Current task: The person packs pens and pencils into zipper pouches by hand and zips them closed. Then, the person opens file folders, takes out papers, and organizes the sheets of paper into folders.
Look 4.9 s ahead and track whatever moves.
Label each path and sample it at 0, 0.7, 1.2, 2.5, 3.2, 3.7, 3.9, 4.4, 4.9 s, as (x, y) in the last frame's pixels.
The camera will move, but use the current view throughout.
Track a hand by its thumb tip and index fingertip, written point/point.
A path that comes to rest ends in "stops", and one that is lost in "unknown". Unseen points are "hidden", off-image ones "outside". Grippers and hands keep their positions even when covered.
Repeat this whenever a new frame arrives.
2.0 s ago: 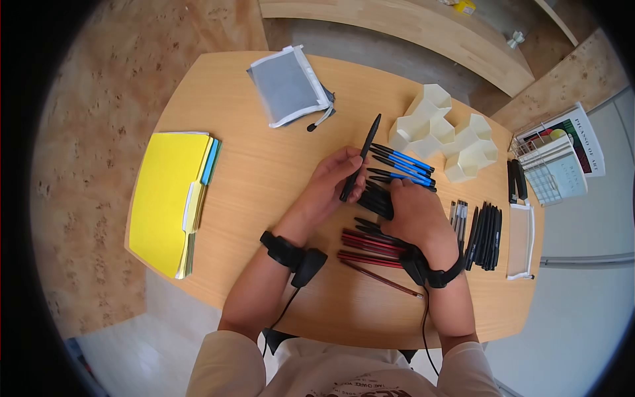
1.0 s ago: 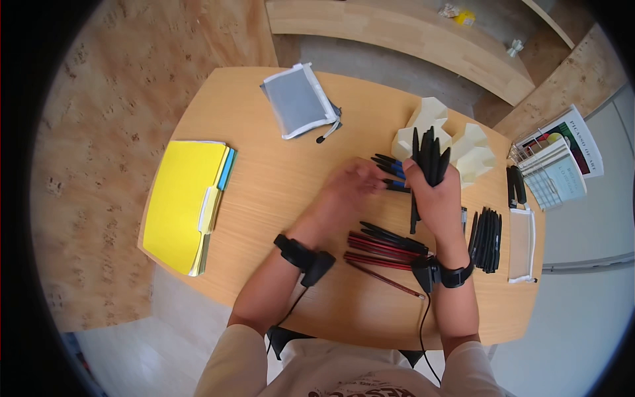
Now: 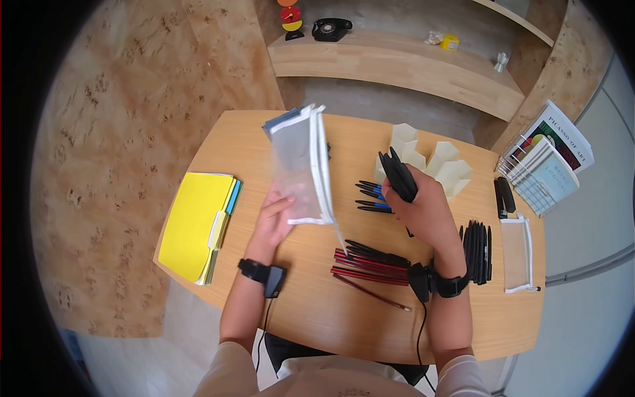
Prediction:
white mesh zipper pouch: (301, 167) (342, 188) (352, 195) (358, 198) (364, 204) (356, 197) (356, 197) (361, 206) (356, 203)
bunch of black pens: (401, 181) (394, 190) (388, 199) (362, 204) (352, 212) (346, 203) (344, 205) (347, 212) (346, 211)
left hand: (292, 198)/(289, 173) (330, 211)/(334, 180) (342, 221)/(346, 187) (347, 231)/(355, 197) (354, 240)/(358, 204) (350, 231)/(353, 198) (344, 220)/(352, 199) (347, 227)/(355, 204) (344, 221)/(355, 204)
right hand: (387, 191)/(391, 188) (377, 186)/(374, 182) (370, 196)/(367, 185) (359, 184)/(355, 181) (348, 217)/(360, 198) (351, 208)/(354, 188) (353, 208)/(357, 198) (349, 203)/(352, 169) (351, 212)/(359, 179)

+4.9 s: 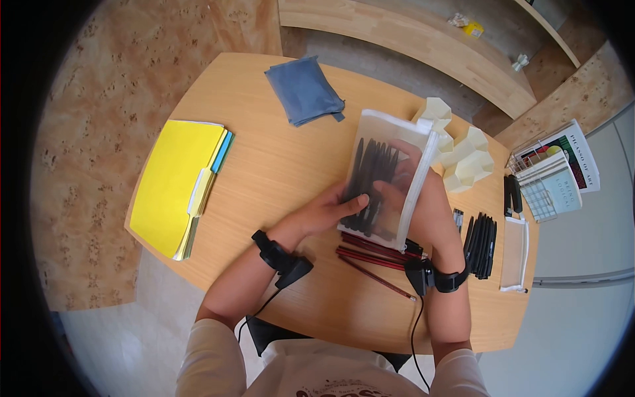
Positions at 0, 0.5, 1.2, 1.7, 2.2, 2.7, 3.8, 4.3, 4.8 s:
white mesh zipper pouch: (386, 180) (367, 163) (344, 151) (345, 151) (361, 161) (363, 168) (370, 180) stops
bunch of black pens: (369, 187) (347, 170) (330, 167) (331, 168) (349, 177) (351, 180) (352, 187) (355, 190) (356, 191)
few black pens: (405, 245) (405, 245) (374, 222) (397, 201) (436, 167) (439, 166) (417, 172) (382, 196) hidden
left hand: (366, 197)/(376, 178) (355, 190)/(361, 167) (329, 160)/(348, 154) (331, 162)/(345, 154) (348, 180)/(360, 167) (347, 181)/(362, 169) (355, 193)/(367, 178) (357, 196)/(367, 177) (362, 208)/(369, 180)
right hand: (380, 189)/(392, 150) (400, 183)/(396, 143) (385, 228)/(388, 211) (393, 206)/(394, 202) (440, 144)/(430, 146) (458, 139)/(441, 139) (422, 151)/(419, 161) (389, 182)/(396, 164) (379, 190)/(389, 154)

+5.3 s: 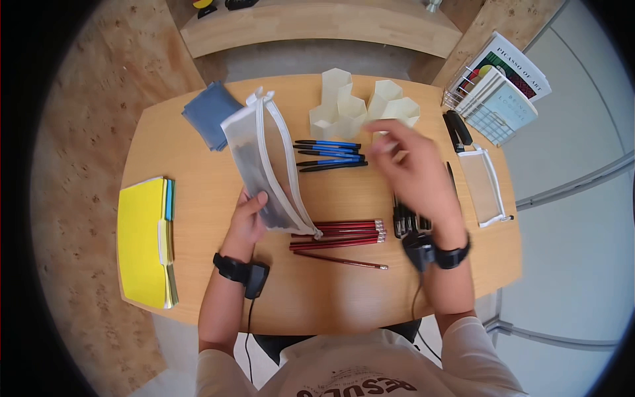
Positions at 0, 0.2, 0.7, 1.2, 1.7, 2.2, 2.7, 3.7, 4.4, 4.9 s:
white mesh zipper pouch: (266, 167) (276, 165) (274, 165) (282, 168) (288, 169) (287, 171) (291, 173) (280, 167) (285, 171) (279, 168)
bunch of black pens: (258, 181) (266, 183) (266, 181) (273, 182) (278, 184) (277, 184) (280, 188) (269, 185) hidden hidden
bunch of black pens: (440, 191) (444, 191) (448, 187) (357, 148) (315, 132) (304, 139) (307, 145) (294, 157) (280, 175) (281, 176)
left hand: (259, 197)/(267, 172) (268, 190)/(272, 168) (266, 183)/(271, 167) (273, 192)/(282, 171) (279, 191)/(288, 170) (279, 187)/(288, 167) (282, 187)/(293, 171) (272, 180)/(284, 166) (286, 191)/(288, 172) (278, 190)/(285, 167)
right hand: (374, 152)/(370, 128) (441, 184)/(459, 178) (444, 192)/(454, 185) (349, 137)/(344, 123) (313, 128)/(308, 121) (295, 143)/(297, 128) (301, 135)/(303, 124) (293, 149)/(289, 132) (278, 167)/(280, 152) (291, 166)/(301, 165)

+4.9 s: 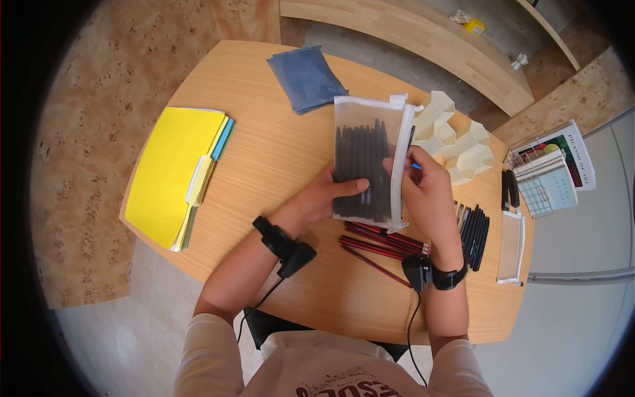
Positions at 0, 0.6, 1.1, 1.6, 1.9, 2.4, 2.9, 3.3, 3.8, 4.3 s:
white mesh zipper pouch: (370, 161) (370, 161) (349, 149) (353, 158) (354, 160) (341, 153) (340, 155) (351, 155) (355, 160) (361, 165)
bunch of black pens: (377, 171) (374, 171) (357, 164) (363, 168) (382, 183) (377, 168) (468, 176) (484, 238) (491, 222) (402, 158)
left hand: (365, 182)/(372, 162) (364, 183)/(373, 162) (357, 177)/(371, 153) (363, 184)/(369, 156) (363, 188)/(366, 164) (350, 184)/(354, 159) (345, 180)/(350, 157) (353, 178)/(357, 160) (358, 182)/(363, 162) (364, 188)/(375, 165)
right hand: (392, 166)/(400, 169) (385, 173)/(383, 158) (391, 168)/(386, 153) (388, 182)/(391, 162) (376, 189)/(390, 175) (377, 186)/(392, 172) (465, 172)/(468, 173) (484, 235)/(490, 240) (489, 211)/(480, 215) (400, 150)/(393, 159)

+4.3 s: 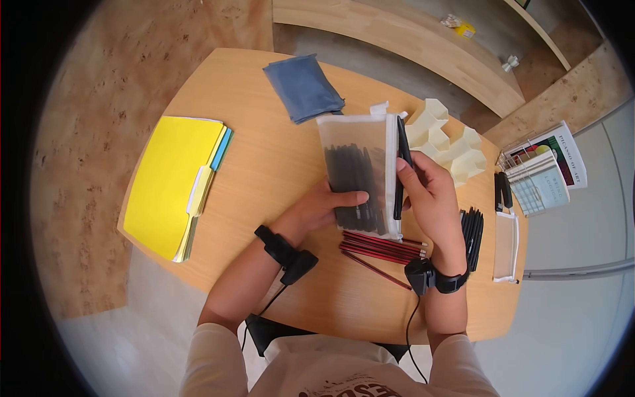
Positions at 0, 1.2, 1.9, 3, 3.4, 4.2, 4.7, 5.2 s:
white mesh zipper pouch: (360, 174) (365, 177) (341, 156) (384, 187) (384, 193) (368, 199) (376, 200) (414, 191)
bunch of black pens: (401, 167) (376, 191) hidden hidden hidden hidden hidden hidden
left hand: (364, 196)/(374, 173) (364, 194)/(373, 173) (346, 170)/(355, 155) (410, 193)/(425, 169) (413, 199)/(412, 190) (414, 190)/(412, 180) (406, 188)/(408, 182) (362, 158)/(362, 153)
right hand: (399, 159)/(391, 168) (395, 173)/(392, 169) (385, 192)/(393, 169) (424, 196)/(425, 188) (446, 197)/(444, 186) (421, 197)/(424, 191) (426, 197)/(433, 191) (450, 214)/(457, 207)

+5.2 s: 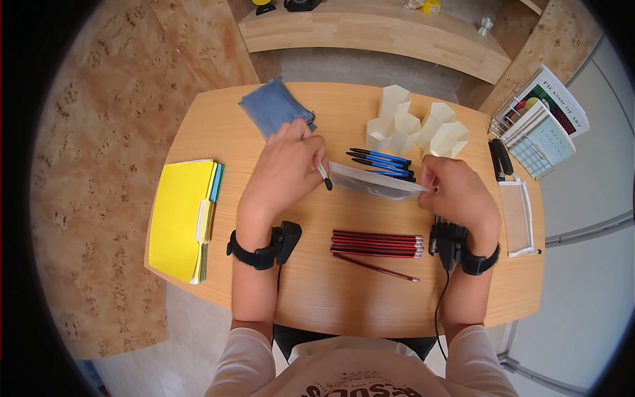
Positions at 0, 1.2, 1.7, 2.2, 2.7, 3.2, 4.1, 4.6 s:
white mesh zipper pouch: (375, 182) (373, 181) (374, 186) (379, 185) (388, 163) (301, 134) (305, 126) (308, 126)
blue mesh zipper pouches: (275, 107) (276, 110) (277, 112) (230, 133) (225, 134) stops
left hand: (317, 164)/(314, 159) (258, 115)/(248, 121) (266, 121)/(259, 121) (220, 139)/(215, 142) (300, 139)/(305, 123) (290, 127)/(302, 127) (292, 129)/(268, 125) (290, 150)/(292, 143)
right hand: (424, 195)/(431, 186) (407, 176)/(411, 179) (410, 179)/(412, 181) (414, 178)/(415, 179) (424, 160)/(421, 162) (436, 144)/(425, 138) (458, 139)/(452, 133) (529, 199)/(541, 195)

